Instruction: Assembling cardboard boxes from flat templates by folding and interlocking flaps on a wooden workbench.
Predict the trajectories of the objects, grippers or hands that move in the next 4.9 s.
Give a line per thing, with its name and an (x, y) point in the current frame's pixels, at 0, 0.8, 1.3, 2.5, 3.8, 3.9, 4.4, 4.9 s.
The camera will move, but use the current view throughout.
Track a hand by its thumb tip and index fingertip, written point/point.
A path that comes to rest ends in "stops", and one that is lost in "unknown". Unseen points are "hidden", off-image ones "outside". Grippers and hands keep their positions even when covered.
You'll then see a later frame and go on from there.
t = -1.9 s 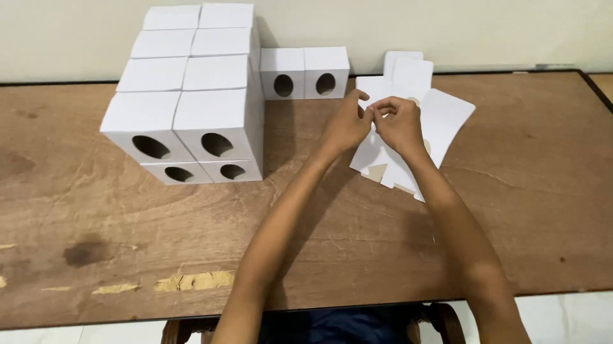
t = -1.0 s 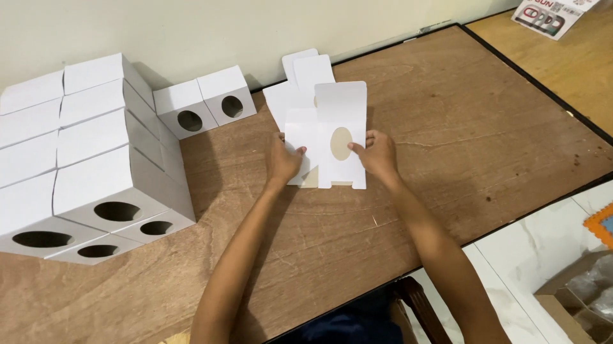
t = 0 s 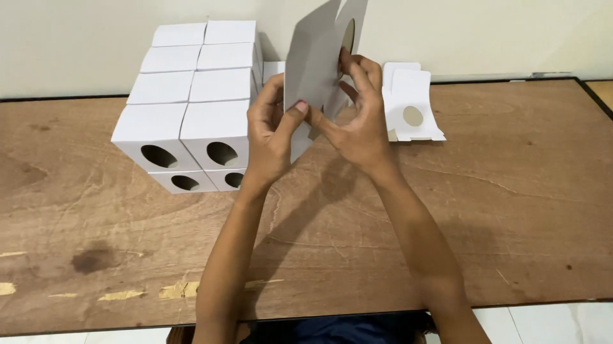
white cardboard box template with oval window: (321, 72) (357, 92) (379, 82) (368, 106) (363, 101) (363, 105) (380, 101) (377, 84)
left hand: (302, 102)/(307, 84) (359, 124)/(359, 82) (361, 122)/(361, 60) (337, 132)/(341, 58) (288, 65)/(298, 89) (278, 63)/(282, 98) (295, 70)/(293, 103) (292, 73)/(294, 105)
right hand: (302, 106)/(339, 48) (331, 147)/(373, 72) (333, 154)/(373, 92) (387, 168)/(372, 99) (438, 55)/(424, 73) (436, 55)/(448, 95) (473, 48)/(462, 92) (469, 48)/(465, 98)

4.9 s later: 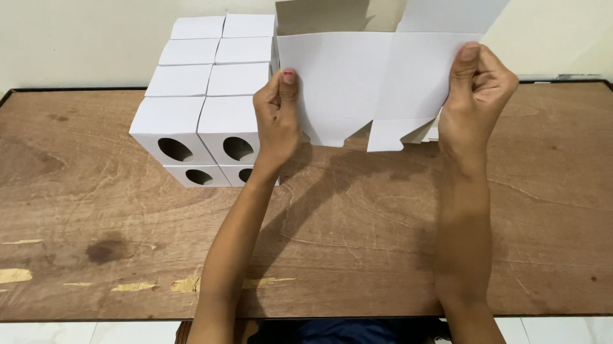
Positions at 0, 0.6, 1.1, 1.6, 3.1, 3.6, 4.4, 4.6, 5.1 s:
white cardboard box template with oval window: (375, 81) (364, 48) (362, 47) (340, 80) (395, 79) (336, 54) (347, 87) (342, 93) (353, 114)
left hand: (288, 73)/(292, 105) (274, 68)/(274, 105) (274, 64)/(269, 106) (320, 82)/(294, 49) (347, 109)/(296, 74) (309, 85)/(266, 66) (347, 97)/(346, 97) (343, 101)/(333, 117) (336, 102)/(326, 123)
right hand: (469, 41)/(466, 92) (445, 55)/(453, 103) (445, 56)/(441, 110) (390, 135)/(376, 71) (425, 80)/(420, 87) (352, 110)/(370, 122) (380, 85)/(366, 98) (352, 102)/(358, 101) (376, 105)/(377, 107)

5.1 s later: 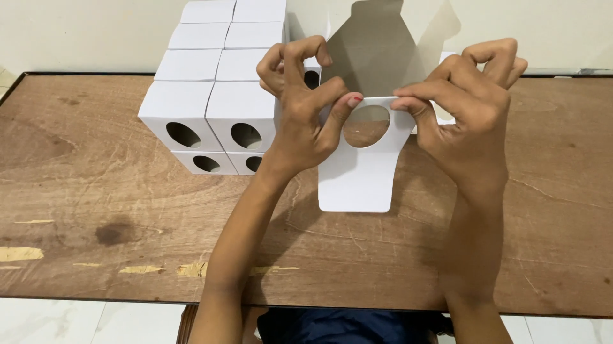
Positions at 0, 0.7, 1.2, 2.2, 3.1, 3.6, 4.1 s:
white cardboard box template with oval window: (369, 100) (374, 109) (381, 133) (402, 81) (410, 94) (415, 100) (390, 86)
left hand: (352, 87)/(340, 109) (330, 102)/(319, 113) (352, 121)/(329, 128) (379, 126)/(353, 46) (401, 151)/(387, 89) (395, 161)/(392, 106) (377, 149)/(353, 76)
right hand: (393, 91)/(393, 93) (428, 92)/(407, 110) (446, 106)/(412, 104) (476, 49)/(527, 16) (447, 71)/(446, 34) (454, 49)/(452, 45) (443, 66)/(445, 63)

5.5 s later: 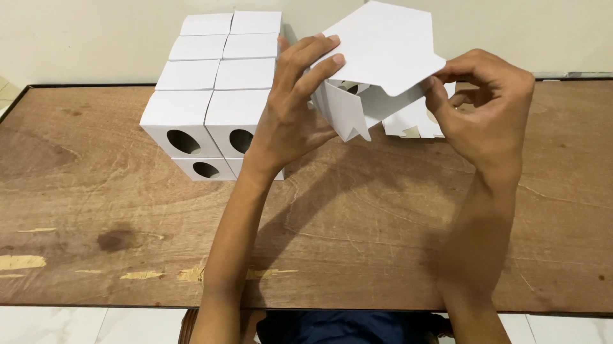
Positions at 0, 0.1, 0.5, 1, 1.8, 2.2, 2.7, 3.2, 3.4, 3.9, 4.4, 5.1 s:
white cardboard box template with oval window: (375, 72) (382, 78) (395, 93) (385, 98) (413, 108) (383, 102) (385, 99) (391, 94) (388, 93) (405, 87) (387, 107) (369, 108)
left hand: (367, 123)/(337, 61) (367, 129)/(348, 67) (368, 140)/(364, 77) (361, 138)/(346, 58) (385, 166)/(398, 96) (350, 91)/(341, 51) (342, 83)/(344, 59) (343, 88)/(353, 105) (342, 90)/(351, 83) (352, 95)/(360, 66) (366, 103)/(359, 50) (334, 89)/(347, 74)
right hand: (423, 75)/(431, 73) (429, 74)/(440, 50) (442, 55)/(446, 45) (427, 64)/(437, 38) (464, 44)/(454, 65) (409, 69)/(410, 82) (392, 81)/(399, 88) (418, 69)/(424, 80) (419, 72)/(422, 82) (447, 68)/(449, 80) (426, 74)/(429, 84) (389, 93)/(381, 73)

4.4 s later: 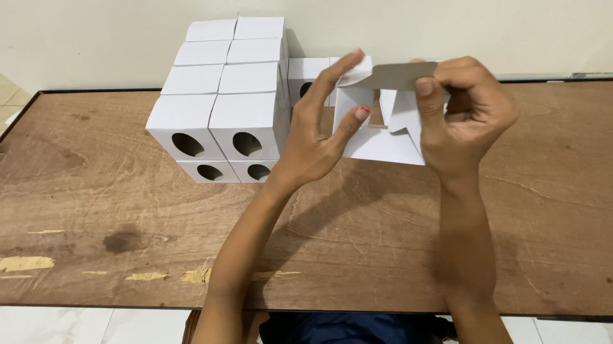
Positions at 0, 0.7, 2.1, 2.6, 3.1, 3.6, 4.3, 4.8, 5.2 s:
white cardboard box template with oval window: (385, 110) (368, 111) (376, 78) (359, 83) (351, 84) (360, 88) (359, 90) (359, 96) (369, 90)
left hand: (364, 106)/(357, 55) (333, 93)/(346, 78) (342, 97)/(319, 58) (321, 86)/(307, 53) (346, 94)/(319, 64) (349, 93)/(325, 63) (348, 92)/(324, 69) (332, 91)/(314, 66) (354, 101)/(326, 67)
right hand: (423, 78)/(427, 87) (387, 96)/(379, 77) (367, 96)/(432, 20) (367, 132)/(411, 30) (378, 115)/(387, 89) (380, 96)/(397, 86) (351, 115)/(398, 67) (375, 108)/(382, 52) (378, 100)/(399, 44)

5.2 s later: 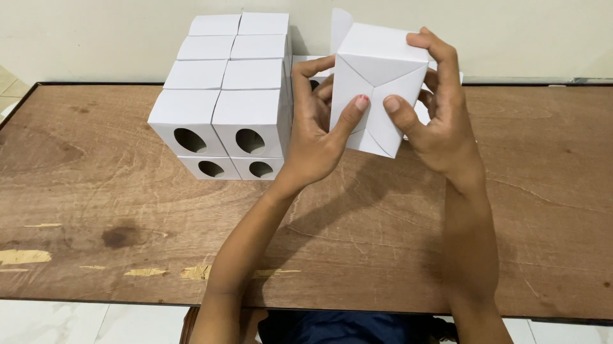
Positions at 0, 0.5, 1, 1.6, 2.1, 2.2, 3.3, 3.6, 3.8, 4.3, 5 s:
white cardboard box template with oval window: (378, 88) (362, 85) (361, 82) (348, 75) (346, 73) (339, 71) (320, 68) (317, 65) (318, 65) (400, 76) (378, 100)
left hand: (363, 99)/(336, 63) (367, 102)/(340, 68) (375, 110)/(352, 79) (360, 103)/(329, 76) (355, 97)/(317, 70) (349, 93)/(311, 67) (324, 86)/(269, 61) (319, 80)/(261, 51) (328, 83)/(262, 50) (390, 144)/(355, 85) (370, 140)/(308, 25)
right hand: (388, 99)/(410, 42) (401, 81)/(405, 37) (415, 73)/(406, 54) (399, 84)/(397, 59) (390, 84)/(390, 63) (388, 88)/(389, 57) (384, 97)/(380, 65) (380, 98)/(374, 64) (384, 94)/(378, 61) (422, 102)/(421, 50) (398, 104)/(419, 73)

